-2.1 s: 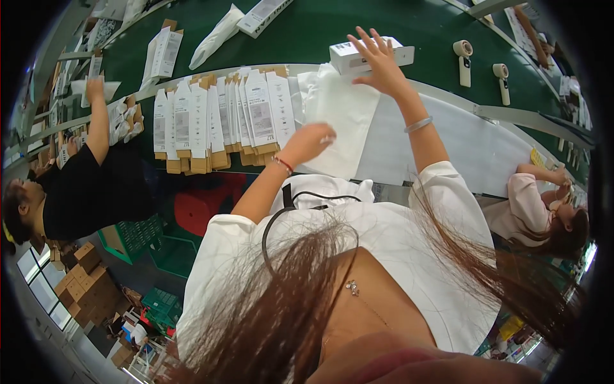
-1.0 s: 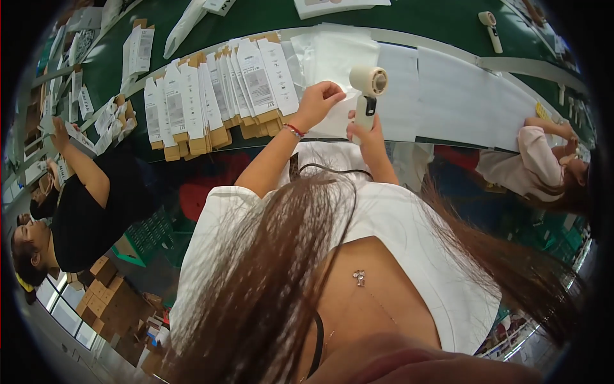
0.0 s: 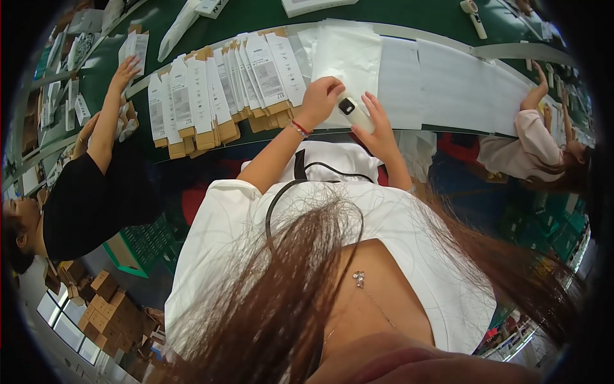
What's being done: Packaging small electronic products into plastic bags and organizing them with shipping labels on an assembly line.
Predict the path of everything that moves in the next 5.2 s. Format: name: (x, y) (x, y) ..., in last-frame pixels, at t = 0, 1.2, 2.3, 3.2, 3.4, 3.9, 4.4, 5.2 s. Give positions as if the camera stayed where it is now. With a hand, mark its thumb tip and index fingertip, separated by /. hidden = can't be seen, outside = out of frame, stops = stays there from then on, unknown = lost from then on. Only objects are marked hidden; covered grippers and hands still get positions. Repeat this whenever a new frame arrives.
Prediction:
translucent white plastic bag: (347, 65) (349, 73) (347, 13) stops
cream handheld mini fan: (474, 17) (474, 17) (452, 16) (379, 77) (377, 84) (391, 100) (386, 100) (383, 98)
left hand: (338, 91)/(339, 92) (402, 111)/(403, 114) (347, 131)/(349, 123) (349, 105)/(349, 103) (345, 103)/(345, 100) (349, 101)/(349, 97) (341, 110)/(349, 109) (344, 111)/(346, 111)
right hand: (359, 122)/(365, 97) (376, 115)/(368, 89) (454, 32)/(459, 31) (356, 101)/(364, 92) (358, 103)/(367, 96) (368, 113)/(379, 111) stops

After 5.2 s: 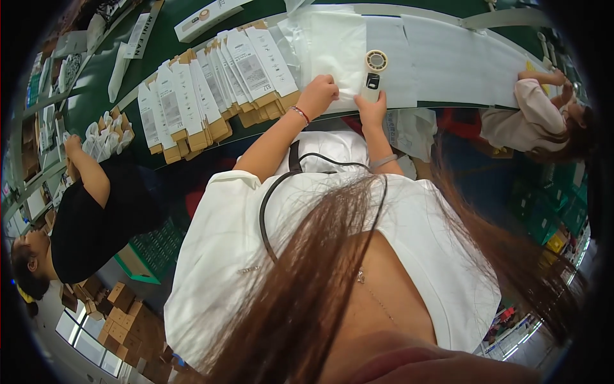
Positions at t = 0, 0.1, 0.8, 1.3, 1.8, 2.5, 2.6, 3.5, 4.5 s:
cream handheld mini fan: (373, 78) (377, 78) (360, 90) (347, 80) (355, 57) (300, 6) (291, 0) outside hidden
translucent white plastic bag: (338, 53) (339, 53) (333, 50) (328, 48) (315, 35) (290, 22) (286, 15) outside outside
white printed product box: (249, 69) (249, 69) (249, 69) (249, 69) (249, 69) (249, 69) (249, 69) (250, 66) (225, 98)
left hand: (335, 96)/(337, 96) (338, 92)/(337, 92) (330, 65)/(334, 69) (353, 91)/(354, 90) (366, 59)/(366, 59) (347, 32)/(347, 32) (354, 33)/(353, 33) (264, 74)/(244, 79) (191, 91)/(210, 78)
right hand: (356, 96)/(371, 93) (359, 97)/(374, 93) (357, 111)/(367, 95) (364, 107)/(363, 72) (376, 78)/(351, 44) (343, 55)/(309, 11) (344, 49)/(312, 7) outside (265, 119)/(223, 65)

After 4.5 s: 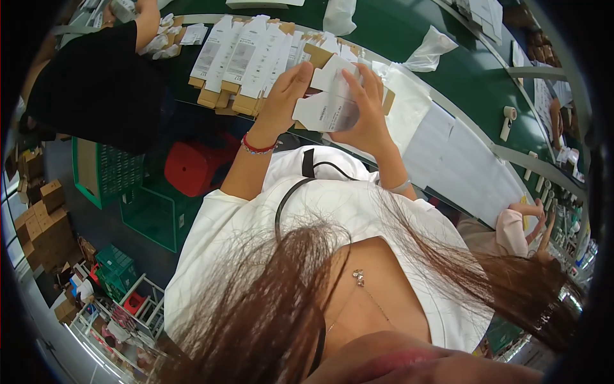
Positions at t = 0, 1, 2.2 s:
white printed product box: (333, 96) (346, 79) (396, 105)
left hand: (307, 66)/(320, 67) (333, 74)/(335, 50) (392, 101)/(395, 74)
right hand: (329, 130)/(343, 69) (341, 108)/(343, 69) (377, 121)/(401, 85)

